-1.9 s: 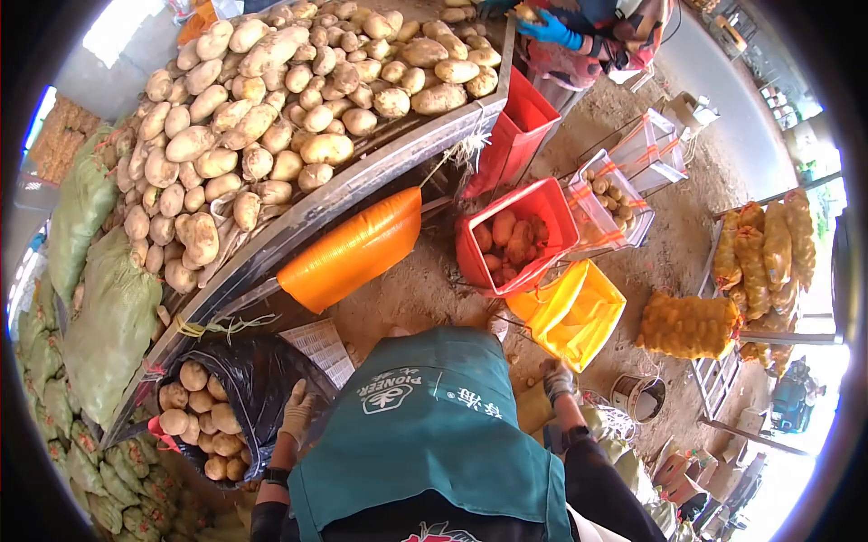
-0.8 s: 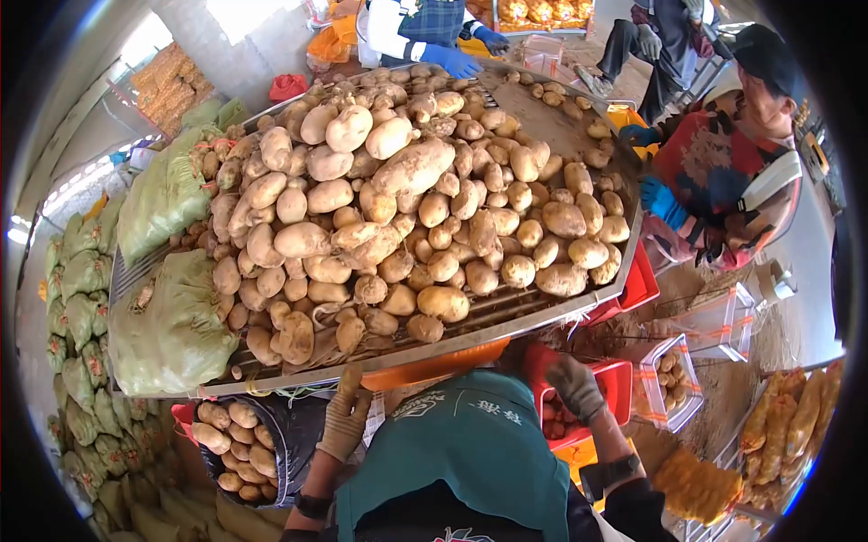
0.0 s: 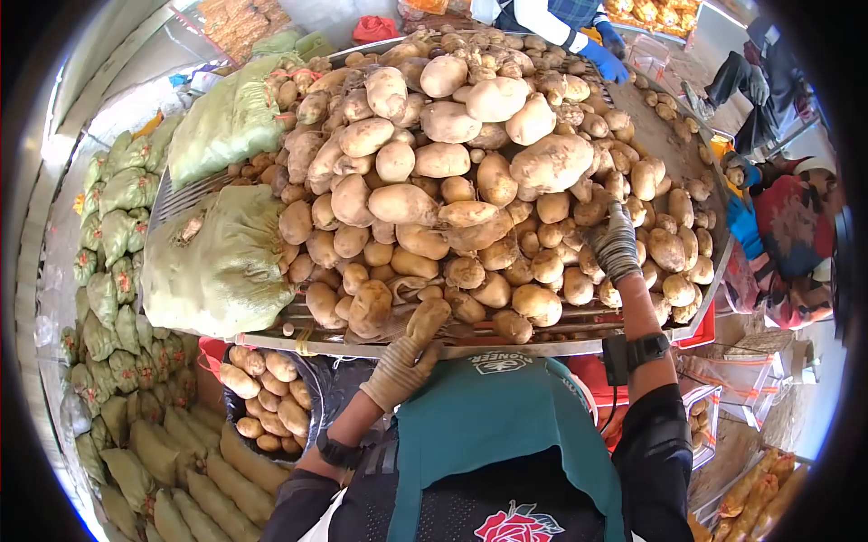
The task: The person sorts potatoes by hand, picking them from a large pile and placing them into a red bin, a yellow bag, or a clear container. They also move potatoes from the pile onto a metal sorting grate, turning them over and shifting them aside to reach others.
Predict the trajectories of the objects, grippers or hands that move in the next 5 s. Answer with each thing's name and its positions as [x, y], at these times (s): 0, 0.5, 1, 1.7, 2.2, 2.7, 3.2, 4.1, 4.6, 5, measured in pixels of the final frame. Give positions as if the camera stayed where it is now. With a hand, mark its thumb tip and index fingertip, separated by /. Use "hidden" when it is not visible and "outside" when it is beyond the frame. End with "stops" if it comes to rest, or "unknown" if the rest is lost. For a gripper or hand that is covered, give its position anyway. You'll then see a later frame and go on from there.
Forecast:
small oblong brown potato: [429, 320] [436, 317] [622, 419] hidden hidden hidden hidden hidden hidden hidden
small oval dirty potato: hidden [620, 297] [604, 453] hidden hidden hidden hidden hidden hidden hidden
lumpy pale potato: [687, 248] [687, 248] [687, 248] [687, 248] [687, 248] [730, 270] [641, 466] hidden hidden hidden
smooth pale oval potato: [685, 247] [685, 247] [685, 247] [685, 247] [685, 247] [685, 247] [685, 247] [685, 247] [673, 358] [589, 505]
left hand: [434, 348]/[440, 315] [419, 336]/[428, 307] [541, 234]/[572, 205] [564, 192]/[570, 151] [569, 193]/[582, 154] [568, 193]/[580, 154] [553, 181]/[564, 139] [565, 189]/[571, 146] [557, 186]/[572, 147] [530, 171]/[543, 131]
right hand: [576, 229]/[594, 191] [614, 280]/[607, 259] [631, 436]/[627, 411] [675, 416]/[677, 417] [685, 241]/[698, 239] [742, 283]/[731, 260] [653, 468]/[650, 458] [670, 304]/[705, 272] [723, 369]/[709, 335] [598, 511]/[600, 503]

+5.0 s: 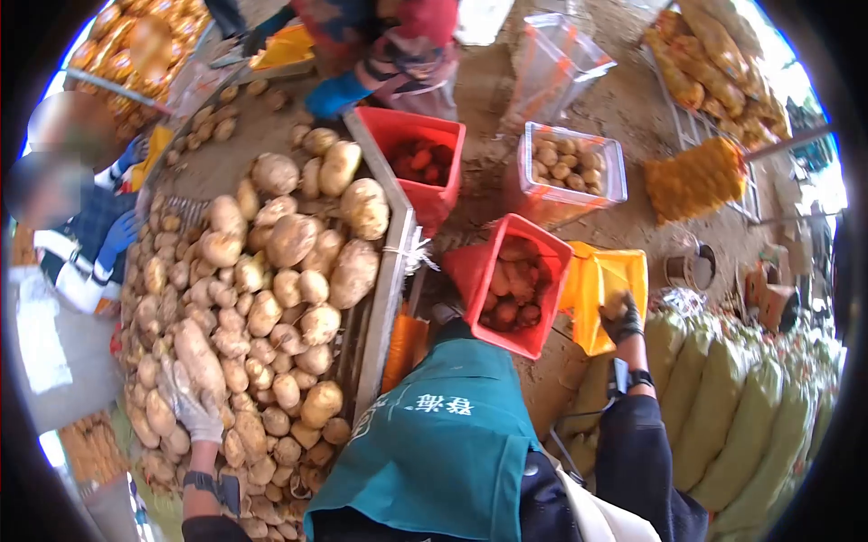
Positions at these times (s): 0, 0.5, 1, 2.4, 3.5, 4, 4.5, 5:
large smooth yellowish potato: [339, 167] [339, 167] [339, 167] [315, 179] [406, 330] [327, 379] [277, 395] [295, 372]
left hand: [204, 388]/[173, 370] [207, 388]/[177, 361] [206, 389]/[175, 362] [207, 390]/[176, 363] [207, 386]/[174, 361] [323, 388]/[293, 341] [241, 384]/[272, 354] [276, 377]/[271, 328]
right hand: [627, 296]/[619, 293] [383, 230]/[359, 203] [365, 205]/[366, 185] [319, 187]/[311, 159] [438, 317]/[388, 319] [381, 364]/[331, 338] [324, 434]/[330, 400] [319, 373]/[323, 352]

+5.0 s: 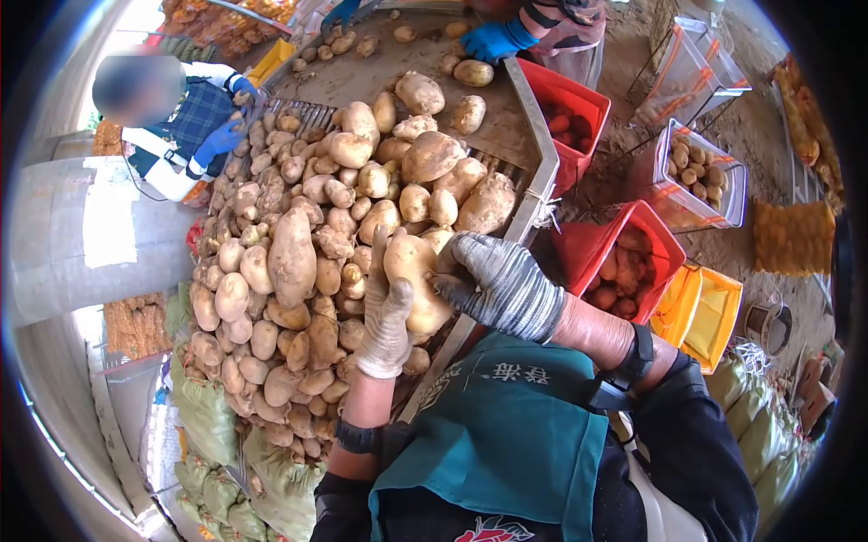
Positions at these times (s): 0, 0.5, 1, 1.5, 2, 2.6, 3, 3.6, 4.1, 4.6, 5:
large smooth yellowish potato: [415, 282] [432, 286] [426, 300] [399, 358] [334, 433] [312, 489] [350, 526] hidden hidden hidden hidden
left hand: [394, 281]/[393, 234] [394, 273]/[422, 254] [377, 277]/[416, 270] [358, 328]/[396, 311] [311, 404]/[332, 390] [305, 471]/[314, 454] [349, 518]/[353, 505] [441, 535]/[432, 530] [433, 524]/[425, 523] [313, 439]/[288, 437] [290, 313]/[259, 288]
right hand: [442, 289]/[453, 268] [462, 280]/[461, 252] [488, 264]/[496, 251] [441, 356]/[440, 347] [367, 404]/[375, 395] [343, 475]/[329, 472] [328, 430]/[335, 420] [351, 411]/[349, 408] [384, 400]/[392, 393] [434, 280]/[435, 261] [432, 183]/[407, 136]

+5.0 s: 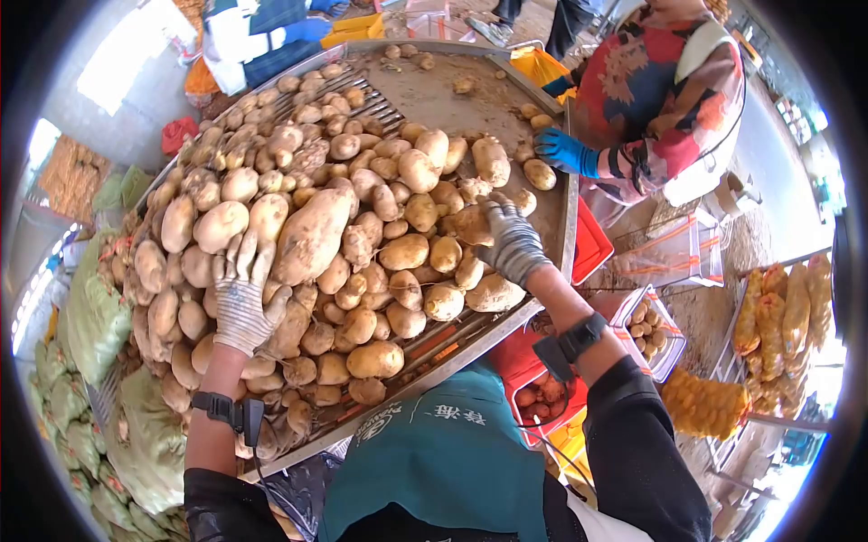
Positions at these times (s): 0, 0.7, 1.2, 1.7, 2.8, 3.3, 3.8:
large knobbly brown potato: [471, 224] [500, 285] [500, 363] [593, 418] hidden hidden hidden
long rough muddy potato: [495, 293] [495, 293] [495, 293] [495, 293] [552, 303] [597, 411] hidden
left hand: [284, 291]/[267, 245] [266, 287]/[259, 251] [266, 282]/[262, 244] [258, 274]/[256, 241] [274, 289]/[261, 251] stops
right hand: [478, 249]/[484, 199] [550, 294]/[488, 260] [547, 328]/[495, 337] [621, 423]/[603, 408] [597, 283]/[557, 267] [627, 414]/[610, 399] [556, 311]/[571, 283]

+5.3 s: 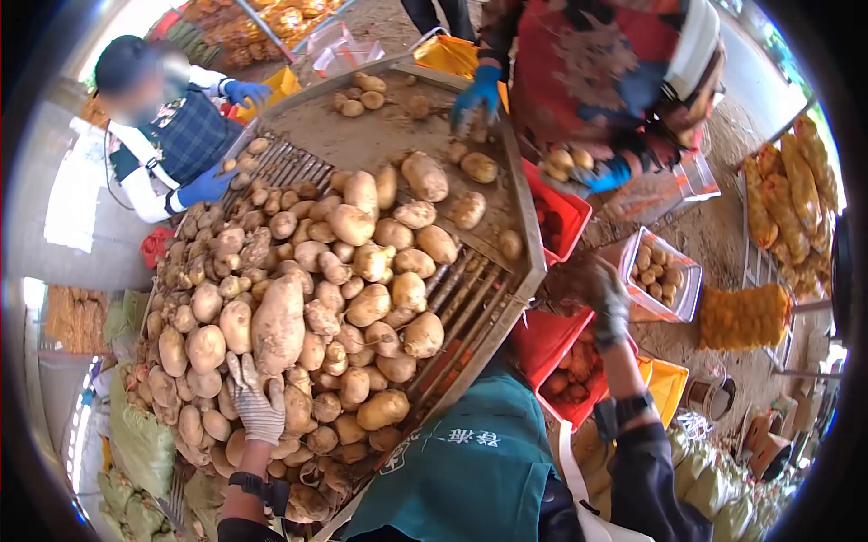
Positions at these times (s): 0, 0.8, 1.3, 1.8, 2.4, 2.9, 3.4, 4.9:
plump dirt-speckled potato: [425, 176] [440, 248] [577, 389] [650, 416] hidden hidden hidden hidden
oval tan potato: [437, 244] [437, 244] [437, 244] [437, 244] [430, 216] [426, 198] [417, 211] [647, 428]
right hand: [594, 280]/[593, 269] [440, 277]/[456, 215] [615, 391]/[568, 373] [661, 408]/[656, 411] [339, 240]/[351, 196] [371, 170]/[388, 169] [368, 203]/[372, 188] [666, 409]/[664, 412]

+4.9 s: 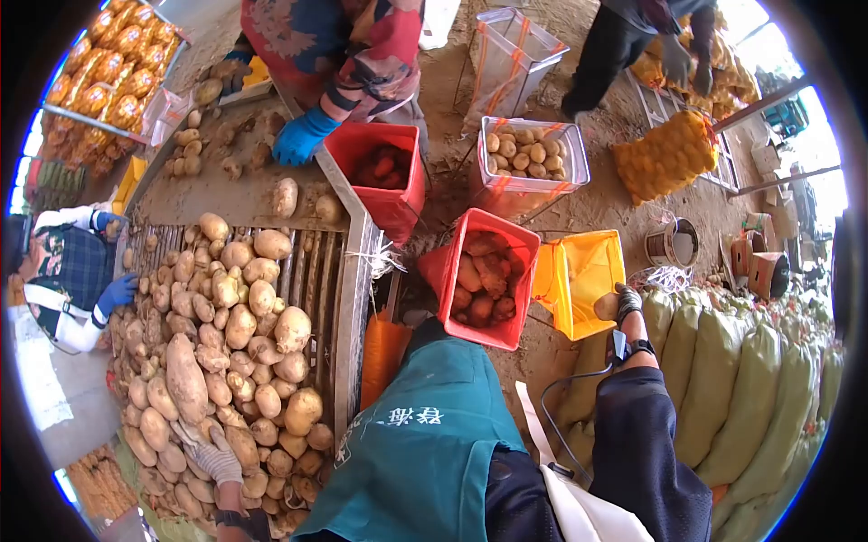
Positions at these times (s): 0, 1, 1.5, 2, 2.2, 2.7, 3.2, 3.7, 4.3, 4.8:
very large elongated potato: [186, 378] [186, 378] [186, 378] [186, 378] [186, 378] [196, 391] [277, 373] [314, 357] [303, 392] [354, 404]
round scuffed yellow potato: [292, 329] [289, 330] [480, 274] hidden hidden hidden hidden hidden hidden hidden
right hand: [615, 280]/[616, 283] [299, 344]/[270, 313] [501, 253]/[471, 255] [460, 241]/[457, 228] [239, 360]/[208, 332] [211, 412]/[163, 364] [261, 323]/[242, 348] [306, 288]/[266, 336] [262, 336]/[251, 375] [323, 344]/[299, 406]

